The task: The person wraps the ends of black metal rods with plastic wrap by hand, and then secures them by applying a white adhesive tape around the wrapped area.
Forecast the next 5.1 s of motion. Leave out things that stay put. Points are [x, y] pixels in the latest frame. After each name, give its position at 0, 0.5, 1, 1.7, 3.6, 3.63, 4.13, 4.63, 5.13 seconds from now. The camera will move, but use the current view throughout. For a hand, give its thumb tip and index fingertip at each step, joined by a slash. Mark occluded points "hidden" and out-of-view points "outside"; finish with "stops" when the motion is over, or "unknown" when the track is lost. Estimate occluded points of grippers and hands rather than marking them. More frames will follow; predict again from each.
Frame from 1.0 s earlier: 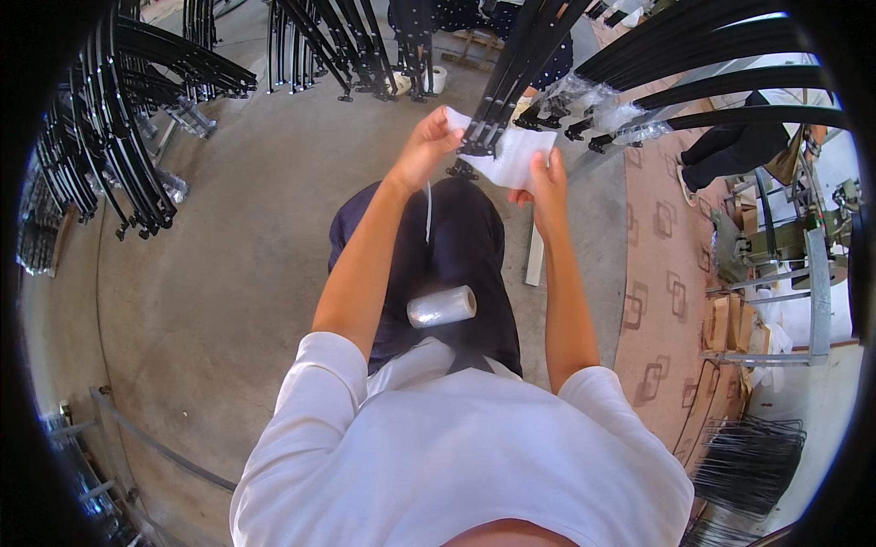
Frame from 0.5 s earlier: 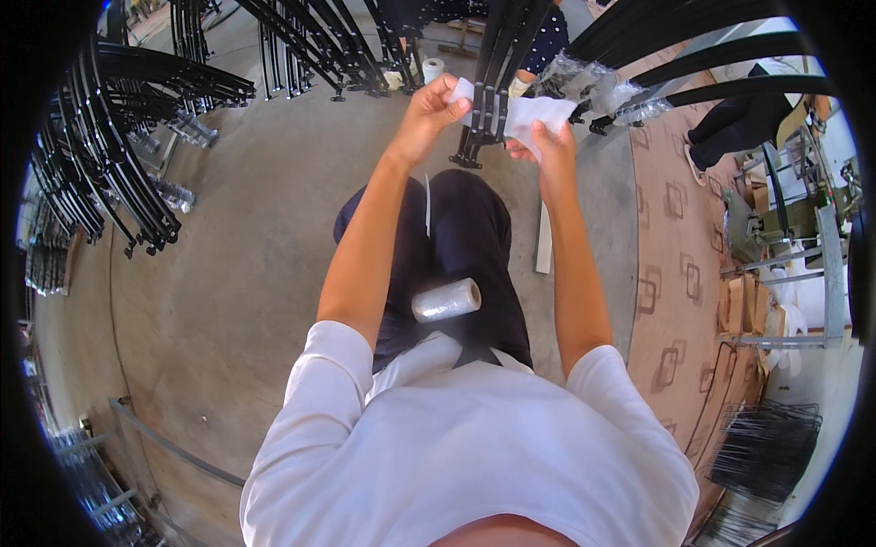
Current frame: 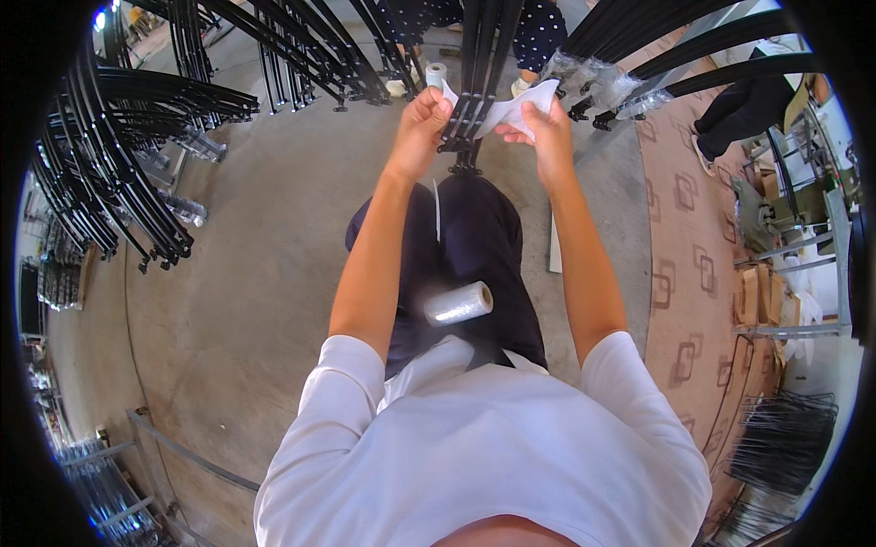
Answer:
white wrapping strip: [504, 112] [486, 114] [463, 103] [452, 113] [457, 113] [456, 111] [487, 123] [515, 116] [509, 127]
left hand: [449, 98]/[447, 108] [468, 101]/[471, 100] [481, 130]/[450, 90] [476, 128]/[458, 116] [447, 90]/[450, 81] [454, 89]/[455, 77] [488, 95]/[492, 91] [505, 122]/[470, 104] [503, 122]/[475, 106]
right hand: [526, 100]/[523, 94] [490, 90]/[491, 91] [460, 108]/[458, 80] [487, 99]/[474, 99] [498, 135]/[504, 135] [497, 135]/[504, 135] [501, 122]/[499, 113] [501, 122]/[514, 118] [502, 155]/[519, 152]

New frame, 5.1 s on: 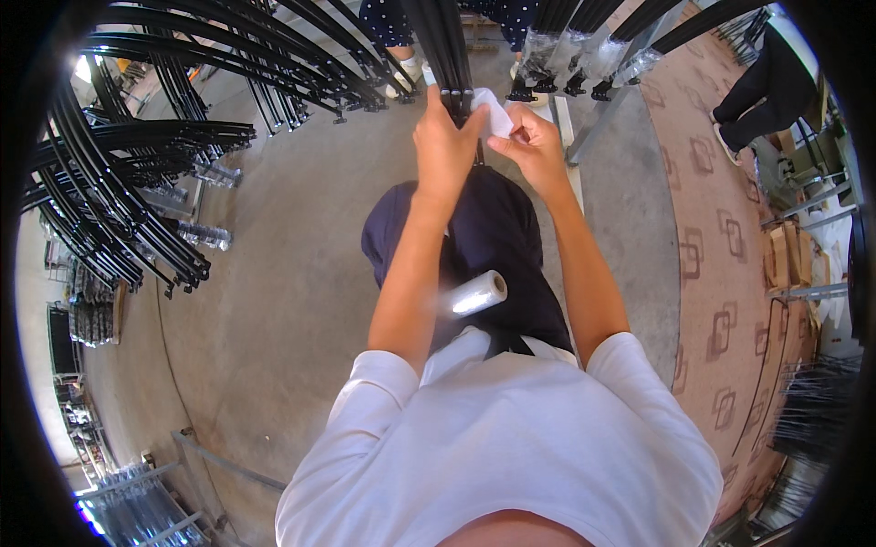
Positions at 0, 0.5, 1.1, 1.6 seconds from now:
white wrapping strip: [491, 112] [469, 105] [439, 107] [431, 108]
bundle of black metal rods: [449, 57] [441, 57] [414, 47] [406, 43]
left hand: [484, 108]/[454, 97] [462, 113]/[433, 94] [426, 128]/[422, 119] [423, 122]/[411, 121]
right hand: [490, 141]/[506, 136] [465, 120]/[470, 107] [436, 122]/[434, 96] [435, 122]/[434, 91]

